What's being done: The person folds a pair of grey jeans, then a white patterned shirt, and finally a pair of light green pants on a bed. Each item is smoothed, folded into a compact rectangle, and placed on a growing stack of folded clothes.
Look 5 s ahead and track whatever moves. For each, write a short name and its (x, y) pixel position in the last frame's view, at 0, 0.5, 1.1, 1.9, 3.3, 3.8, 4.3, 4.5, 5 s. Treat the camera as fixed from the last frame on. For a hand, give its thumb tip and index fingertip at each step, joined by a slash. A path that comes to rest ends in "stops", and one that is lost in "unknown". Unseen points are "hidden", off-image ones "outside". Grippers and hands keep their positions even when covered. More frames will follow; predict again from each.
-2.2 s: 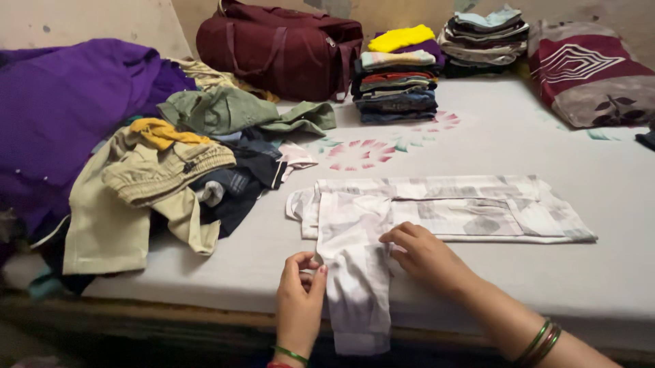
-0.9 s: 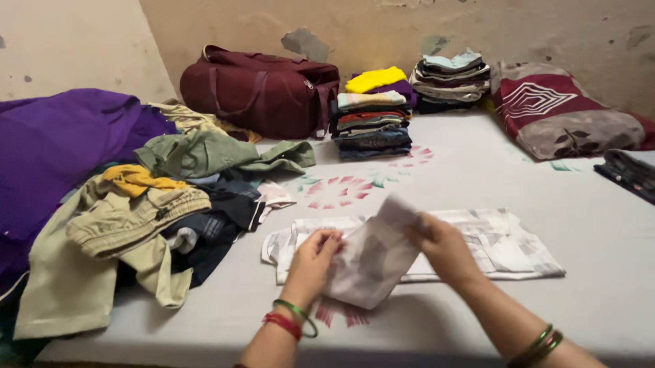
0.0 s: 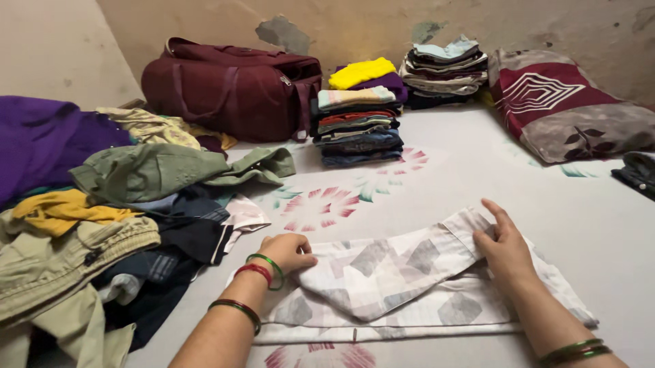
white patterned shirt: (404, 284) (402, 286) (401, 285) (393, 284) (380, 287) (359, 290) (361, 291) (354, 291) (358, 286)
left hand: (313, 261)/(306, 256) (320, 253)/(317, 250) (354, 263)/(353, 253) (337, 251)/(332, 232) (540, 267)/(483, 242) (458, 244)/(460, 233) (474, 234)/(468, 226) (475, 236)/(470, 229) (479, 230)/(481, 228)
right hand: (478, 236)/(483, 209) (487, 242)/(482, 230) (484, 246)/(484, 238) (491, 238)/(489, 229) (525, 262)/(523, 261) (508, 222)/(482, 230) (406, 365)/(409, 323) (324, 346)/(358, 286) (326, 286)/(369, 255)

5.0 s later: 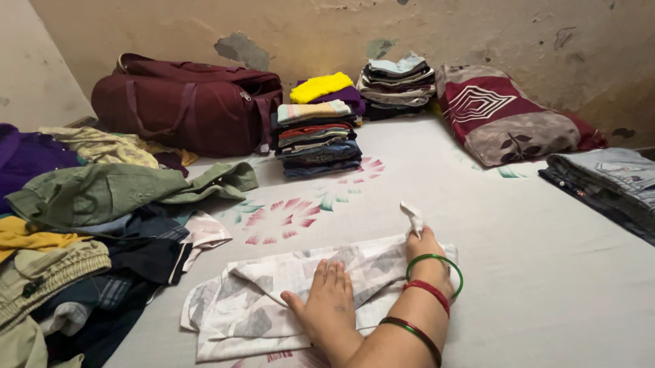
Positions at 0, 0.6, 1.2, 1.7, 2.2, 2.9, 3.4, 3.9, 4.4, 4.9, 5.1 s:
white patterned shirt: (317, 291) (318, 251) (286, 283) (278, 289) (275, 292) (270, 297) (279, 299) (271, 294) (275, 285) (402, 239) (417, 269)
left hand: (424, 227)/(427, 226) (281, 200)/(297, 198) (236, 243)/(253, 239) (218, 268)/(238, 262) (188, 273)/(164, 264) (226, 297)/(204, 298) (265, 325)/(247, 287) (217, 289)/(207, 267) (280, 278)/(265, 260) (371, 239)/(381, 235) (300, 259)/(314, 255)
right hand: (286, 293)/(327, 260) (300, 294)/(314, 279) (255, 354)/(266, 334) (304, 287)/(310, 253) unknown

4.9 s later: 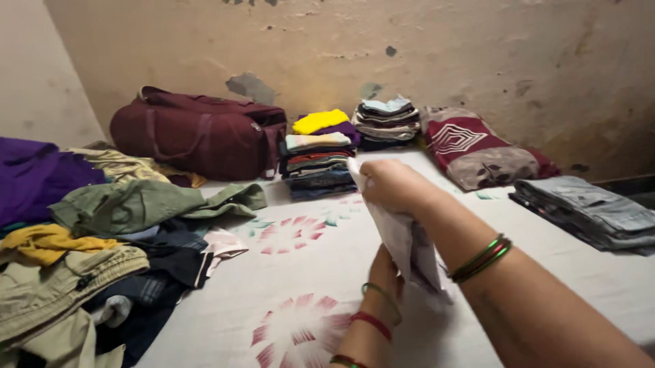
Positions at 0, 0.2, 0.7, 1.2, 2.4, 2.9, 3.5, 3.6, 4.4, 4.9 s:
white patterned shirt: (404, 240) (420, 262) (354, 318) (358, 310) (360, 308) (358, 315) (357, 306) stops
left hand: (375, 244)/(383, 242) (312, 262)/(323, 260) (272, 295)/(265, 279) (336, 320)/(309, 289) (289, 315)/(272, 298) (298, 340)/(277, 308) (282, 359)/(292, 339) (281, 358)/(294, 339) (290, 357)/(300, 342) (288, 318)/(278, 313)
right hand: (367, 193)/(365, 182) (344, 236)/(340, 236) (314, 274)/(307, 261) (374, 262)/(378, 255) (410, 261)/(419, 265) (395, 279)/(409, 284) outside outside outside (398, 279)/(421, 263)

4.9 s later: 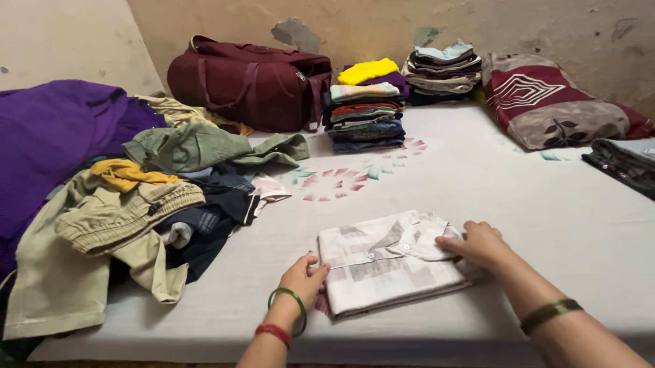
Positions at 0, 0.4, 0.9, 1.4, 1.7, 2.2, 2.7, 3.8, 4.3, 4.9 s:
white patterned shirt: (394, 261) (394, 266) (395, 269) (464, 234) (583, 206) outside outside outside stops
left hand: (328, 268)/(318, 262) (333, 265)/(333, 284) (334, 277)/(328, 277) (399, 229)/(397, 215) (505, 191)/(506, 171) (602, 100)/(579, 82) (606, 167)/(587, 149) outside (479, 247)/(474, 240) (316, 264)/(315, 257)
right hand: (440, 244)/(467, 232) (435, 253)/(451, 248) (434, 243)/(428, 244) (525, 215)/(509, 202) outside/(645, 189) outside outside outside (566, 253)/(569, 239) (384, 261)/(380, 246)

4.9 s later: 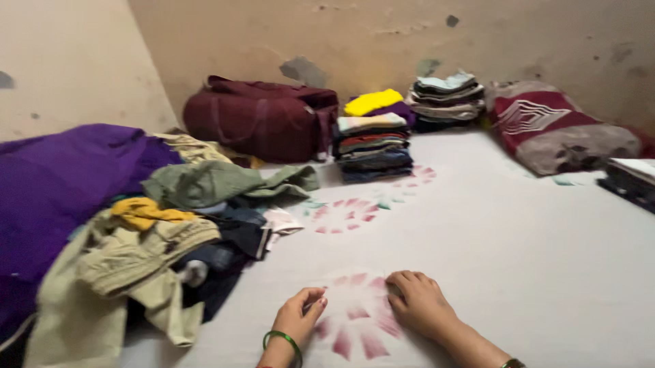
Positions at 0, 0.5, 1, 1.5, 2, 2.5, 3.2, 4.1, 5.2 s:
light green pants: (217, 183) (217, 183) (217, 183) (217, 183) (217, 183) (212, 182) (284, 229) (318, 270) (341, 274)
left hand: (324, 301)/(322, 292) (251, 269)/(244, 251) (199, 229)/(178, 212) (193, 229)/(175, 215) (192, 229)/(175, 215) (192, 228)/(175, 215) (265, 274)/(257, 262) (280, 284)/(278, 259) (280, 272)/(281, 252)
right hand: (393, 296)/(388, 279) (320, 282)/(318, 266) (286, 274)/(287, 245) (217, 198)/(209, 168) (208, 189)/(184, 166) (204, 198)/(191, 183) (302, 285)/(301, 269) (347, 268)/(349, 245) (411, 223)/(417, 218)

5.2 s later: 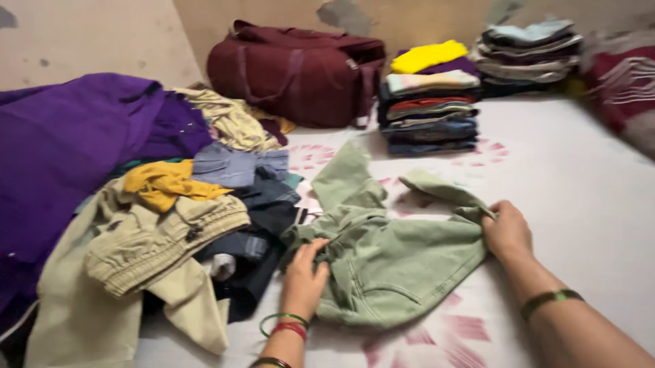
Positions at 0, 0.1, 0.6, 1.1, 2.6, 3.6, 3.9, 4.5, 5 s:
light green pants: (384, 261) (395, 264) (480, 287) (495, 285) (524, 266) (479, 251) (427, 216) (441, 222) (437, 251)
left hand: (323, 265)/(325, 241) (330, 263)/(333, 244) (421, 280)/(429, 263) (392, 242)/(369, 223) (519, 199)/(513, 197) (401, 216)/(389, 196) (340, 184)/(321, 150) (383, 277)/(393, 256) (318, 300)/(330, 291)
right hand: (482, 215)/(488, 209) (524, 232)/(532, 226) outside (579, 284)/(583, 282) (588, 179)/(605, 157) (545, 204)/(560, 175) (524, 224)/(520, 200) (524, 232)/(520, 220) (572, 322)/(572, 303)

